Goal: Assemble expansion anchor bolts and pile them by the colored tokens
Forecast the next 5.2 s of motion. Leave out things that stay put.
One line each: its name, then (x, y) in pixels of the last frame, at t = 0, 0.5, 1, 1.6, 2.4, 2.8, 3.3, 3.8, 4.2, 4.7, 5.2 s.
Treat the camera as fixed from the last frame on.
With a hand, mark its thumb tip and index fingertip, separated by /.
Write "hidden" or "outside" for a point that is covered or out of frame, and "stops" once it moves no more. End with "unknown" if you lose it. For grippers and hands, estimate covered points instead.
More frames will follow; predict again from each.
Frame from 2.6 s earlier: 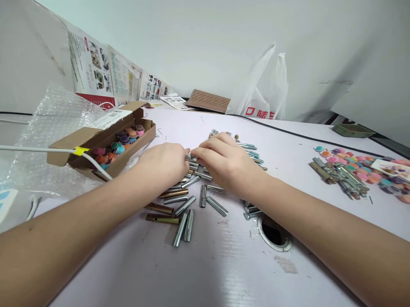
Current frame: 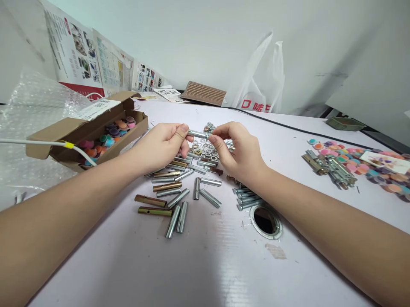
assembled silver anchor bolt: (199, 134) (201, 135) (198, 132) (198, 132) (200, 132) (201, 134) (255, 133) (326, 156) (326, 156) hidden hidden
left hand: (193, 126)/(186, 154) (196, 124)/(186, 154) (190, 120)/(181, 151) (192, 122)/(184, 145) (192, 121)/(182, 145) (193, 121)/(182, 146) (205, 139)/(206, 134) (206, 156)/(205, 160) (206, 156)/(205, 158) (203, 156)/(202, 161) (204, 156)/(203, 163)
right hand: (212, 138)/(213, 139) (216, 131)/(214, 143) (211, 141)/(209, 135) (211, 136)/(213, 150) (211, 125)/(219, 152) (220, 121)/(213, 149) (255, 141)/(269, 152) (323, 158)/(339, 167) (324, 156)/(338, 164) (251, 179)/(252, 179) (250, 176)/(253, 178)

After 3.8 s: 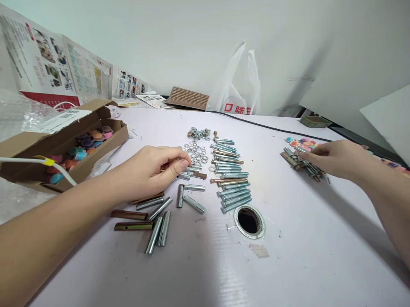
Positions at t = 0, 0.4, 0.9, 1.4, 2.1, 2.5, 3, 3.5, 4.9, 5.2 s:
silver threaded bolt: hidden hidden hidden hidden (171, 138) (177, 146) (181, 152) (182, 155) (184, 143) (183, 144)
metal expansion sleeve: hidden hidden hidden hidden (187, 169) (192, 169) (197, 144) (187, 152) (184, 141) (180, 142)
left hand: (187, 163)/(187, 167) (187, 163)/(188, 165) (185, 163)/(185, 168) (185, 163)/(186, 170) (180, 150)/(182, 153) (175, 154)/(181, 156) (179, 158)/(177, 166) (182, 159)/(190, 156) (184, 145)/(190, 140) (189, 151)/(196, 141)
right hand: (298, 156)/(313, 163) (299, 154)/(311, 161) (234, 182)/(236, 181) (233, 179)/(237, 181) (180, 155)/(182, 149) (196, 174)/(201, 175) (199, 146)/(201, 147) (192, 154)/(191, 152) (189, 134)/(202, 154) (184, 131)/(192, 148)

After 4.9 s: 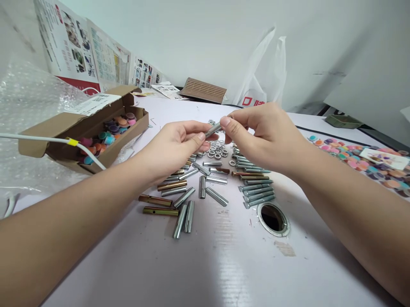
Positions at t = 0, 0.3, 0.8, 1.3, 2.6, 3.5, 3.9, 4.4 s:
silver threaded bolt: (209, 133) (209, 133) (198, 121) stops
metal expansion sleeve: (213, 130) (211, 130) (198, 122) stops
left hand: (211, 134)/(214, 130) (217, 141)/(222, 131) (203, 134)/(206, 134) (204, 133)/(205, 132) (205, 133)/(204, 135) stops
right hand: (221, 122)/(230, 144) (216, 119)/(220, 138) (223, 141)/(226, 143) (226, 148)/(226, 151) (228, 129)/(234, 141) (227, 149)/(222, 147) (224, 148)/(221, 145) (221, 139)/(226, 146)

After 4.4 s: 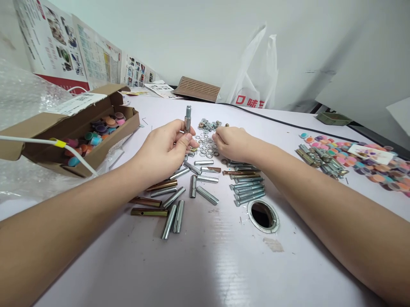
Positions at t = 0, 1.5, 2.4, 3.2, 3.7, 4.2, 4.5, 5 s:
silver threaded bolt: (188, 122) (187, 125) (195, 130) (190, 119) (204, 136) (201, 137) (198, 136) (187, 116)
metal expansion sleeve: (188, 124) (187, 126) (195, 132) (189, 121) (204, 137) (201, 137) (197, 137) (187, 118)
flat silver washer: hidden (218, 149) (212, 114) (202, 123) (213, 122) (204, 125) (200, 123) (188, 107)
left hand: (195, 135)/(196, 137) (192, 136)/(193, 139) (197, 142)/(199, 147) (201, 133)/(201, 132) (209, 149)/(208, 157) (208, 151)/(202, 162) (207, 148)/(202, 158) (204, 129)/(202, 132)
right hand: (214, 138)/(219, 146) (219, 150)/(227, 153) (208, 113)/(225, 121) (205, 122)/(206, 133) (209, 105)/(197, 114) (204, 123)/(189, 124) (204, 128)/(181, 117) (192, 134)/(196, 140)

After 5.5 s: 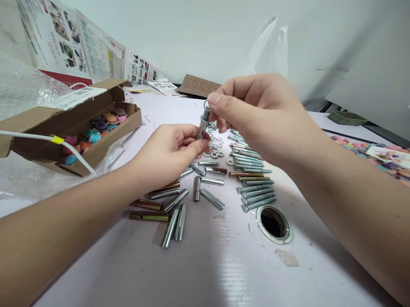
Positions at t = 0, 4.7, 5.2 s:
thin spring washer: (208, 104) (211, 120) (206, 122)

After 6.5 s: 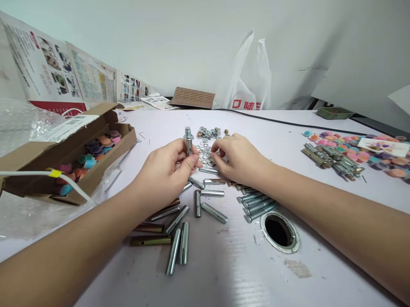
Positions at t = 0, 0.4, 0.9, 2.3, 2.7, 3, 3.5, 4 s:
silver threaded bolt: (188, 143) (192, 144) (190, 141) (190, 140) (190, 142) (194, 146) (208, 156) (210, 156)
metal expansion sleeve: (188, 147) (192, 147) (190, 145) (188, 142) (189, 143) (193, 147) (207, 156) (208, 157)
flat silver washer: (188, 137) (193, 138) (190, 136) (192, 135) (193, 137) (199, 141) (215, 154) (217, 154)
silver hex nut: hidden hidden (214, 144) (195, 128) (195, 134) (204, 141) (219, 153) (222, 151)
left hand: (203, 155)/(200, 158) (201, 156)/(200, 161) (200, 154)/(199, 157) (194, 153)/(191, 164) (190, 155)/(188, 165) (193, 157)/(191, 166) (202, 164)/(206, 167) (203, 165)/(203, 167)
right hand: (214, 153)/(213, 155) (209, 166)/(211, 164) (212, 148)/(214, 151) (195, 131)/(188, 128) (198, 137)/(189, 133) unknown

